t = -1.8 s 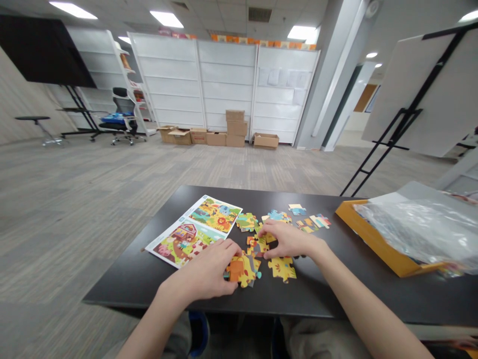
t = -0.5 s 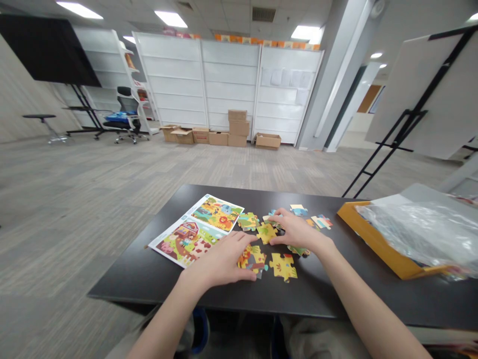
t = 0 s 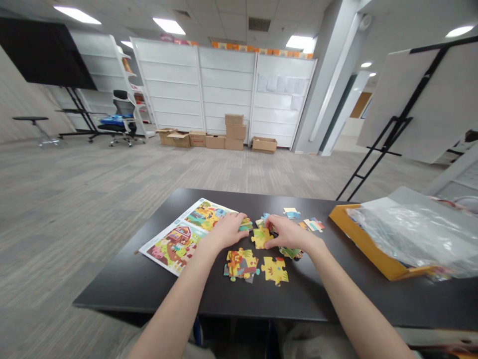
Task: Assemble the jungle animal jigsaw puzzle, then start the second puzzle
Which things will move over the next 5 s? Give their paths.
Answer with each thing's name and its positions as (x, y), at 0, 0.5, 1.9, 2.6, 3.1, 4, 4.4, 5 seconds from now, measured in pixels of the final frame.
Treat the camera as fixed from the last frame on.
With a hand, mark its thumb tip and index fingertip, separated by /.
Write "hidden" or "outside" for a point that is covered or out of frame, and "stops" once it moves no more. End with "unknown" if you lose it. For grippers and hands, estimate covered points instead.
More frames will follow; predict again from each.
teal corner piece with red leaves: hidden hidden (244, 231) (242, 232) (248, 224) (263, 222) (274, 221) (286, 229)
green and yellow puzzle piece: (245, 224) (244, 229) (227, 227) (231, 228) (231, 229) (243, 224) stops
yellow puzzle piece with green plant: (261, 237) (265, 242) (264, 243) (268, 251) stops
left hand: (247, 233)/(247, 218) (241, 238)/(245, 225) (224, 235)/(226, 221) (229, 235)/(229, 223) (231, 235)/(228, 225) (258, 274)/(257, 241) (277, 282)/(268, 237) (283, 259)/(268, 224)
right hand: (267, 247)/(268, 231) (269, 244)/(271, 239) (270, 254)/(272, 238) (248, 236)/(245, 228) (251, 231)/(250, 221) (269, 224)/(264, 211) (279, 224)/(279, 212) (289, 230)/(289, 221)

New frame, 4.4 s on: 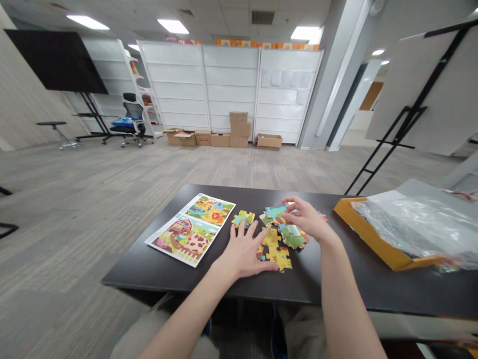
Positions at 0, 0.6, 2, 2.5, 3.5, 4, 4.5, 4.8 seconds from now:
teal corner piece with red leaves: (276, 212) (288, 220) (249, 265) (249, 264) stops
green and yellow puzzle piece: (243, 218) (243, 218) (243, 218) (243, 218) (243, 218) (246, 213) (251, 209) (259, 217)
orange lion puzzle piece: hidden hidden (256, 229) (255, 227) (227, 216) (222, 220) stops
left hand: (279, 269)/(271, 228) (285, 249)/(272, 216) (249, 282)/(255, 249) (249, 236)/(251, 224) (231, 223)/(224, 215) (222, 229)/(216, 221) (248, 261)/(245, 247) (253, 279)/(253, 254)
right hand: (282, 216)/(281, 204) (291, 221)/(291, 213) (259, 239)/(250, 225) (263, 232)/(256, 220) (265, 225)/(261, 221) (251, 215)/(250, 210) (252, 214)/(254, 204) (261, 219)/(259, 210)

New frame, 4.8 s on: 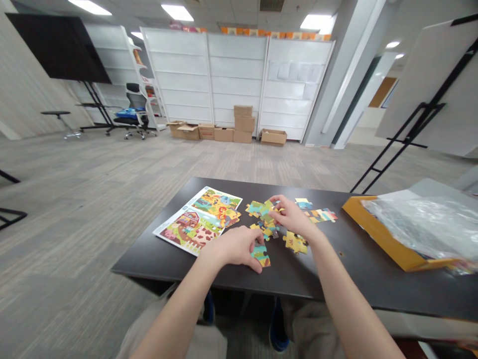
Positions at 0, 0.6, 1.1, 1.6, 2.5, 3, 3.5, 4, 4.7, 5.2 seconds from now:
green and yellow puzzle piece: (269, 211) (279, 249) (275, 253) stops
green foliage puzzle piece: hidden hidden hidden hidden (307, 230) (311, 227) (316, 227) (320, 223) stops
left hand: (261, 272)/(262, 248) (259, 270)/(260, 245) (258, 271)/(261, 246) (265, 264)/(261, 246) (267, 236)/(265, 223) (271, 230)/(267, 220) (271, 226)/(266, 221) (272, 231)/(269, 229) (256, 244)/(255, 240) (273, 277)/(268, 243)
right hand: (270, 213)/(267, 205) (275, 248)/(277, 239) (272, 251)/(277, 244) (275, 249)/(276, 242) (304, 230)/(310, 228) (301, 231)/(304, 227) (310, 231)/(310, 226) (287, 236)/(283, 235) (283, 223)/(281, 217) (284, 225)/(285, 221)

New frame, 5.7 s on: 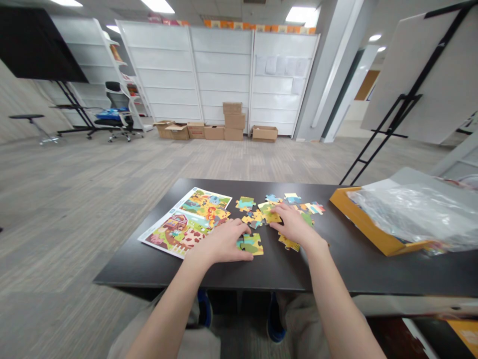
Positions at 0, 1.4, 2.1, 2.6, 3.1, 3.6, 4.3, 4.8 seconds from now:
yellow puzzle piece with green plant: (272, 213) (272, 242) (273, 243) (271, 242) (273, 243) (279, 248) stops
left hand: (252, 258)/(251, 236) (253, 258)/(253, 236) (259, 259)/(264, 249) (257, 257)/(262, 246) (257, 254)/(263, 246) (264, 256)/(266, 247) (259, 227)/(251, 217) (233, 212)/(231, 203)
right hand: (272, 223)/(270, 215) (272, 240)/(268, 234) (285, 247)/(276, 233) (287, 244)/(277, 230) (272, 249)/(266, 239) (275, 235)/(272, 233) (266, 253)/(264, 244) (267, 248)/(266, 240)

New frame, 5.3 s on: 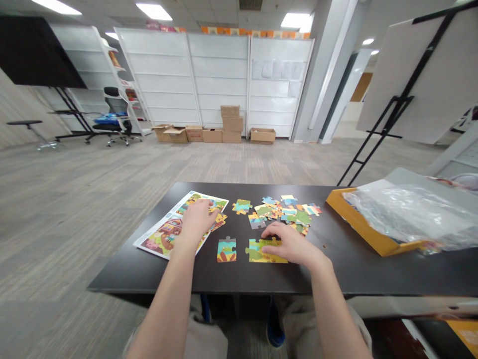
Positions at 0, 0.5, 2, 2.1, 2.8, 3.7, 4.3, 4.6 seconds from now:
teal and green puzzle piece: (242, 206) (242, 211) (238, 223) (238, 231) (236, 229) (255, 229) (250, 244) (251, 248)
left hand: (217, 210)/(215, 207) (241, 218)/(241, 211) (238, 232)/(244, 211) (236, 240)/(244, 218) (239, 226)/(242, 220) (245, 241)/(241, 231) (231, 262)/(239, 243) (230, 262)/(240, 250)
right hand: (262, 249)/(263, 241) (264, 247)/(264, 240) (265, 260)/(259, 242) (265, 259)/(259, 242) (263, 255)/(259, 240) (263, 224)/(262, 221) (255, 235)/(252, 233) (255, 239)/(252, 239)

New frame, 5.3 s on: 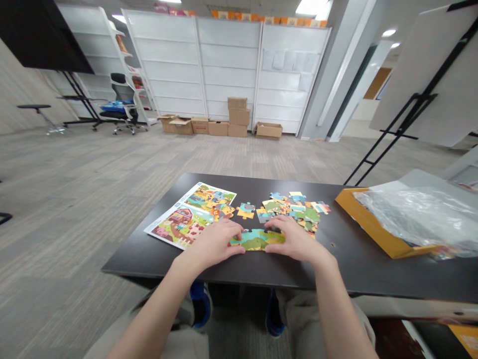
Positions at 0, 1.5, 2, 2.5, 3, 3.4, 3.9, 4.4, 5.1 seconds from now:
yellow puzzle piece with red markings: hidden (306, 240) (304, 238) (311, 242) (320, 243) (333, 237) (334, 233) hidden hidden
left hand: (244, 250)/(241, 244) (261, 253)/(257, 245) (272, 254)/(266, 242) (285, 256)/(283, 238) (284, 257)/(282, 241) (279, 256)/(279, 241) (230, 220)/(230, 220) (208, 230)/(204, 223) (223, 198)/(212, 196)
right hand: (266, 247)/(264, 230) (304, 232)/(300, 227) (312, 247)/(308, 241) (328, 248)/(321, 243) (326, 251)/(318, 250) (338, 236)/(330, 231) (327, 234)/(321, 229) unknown

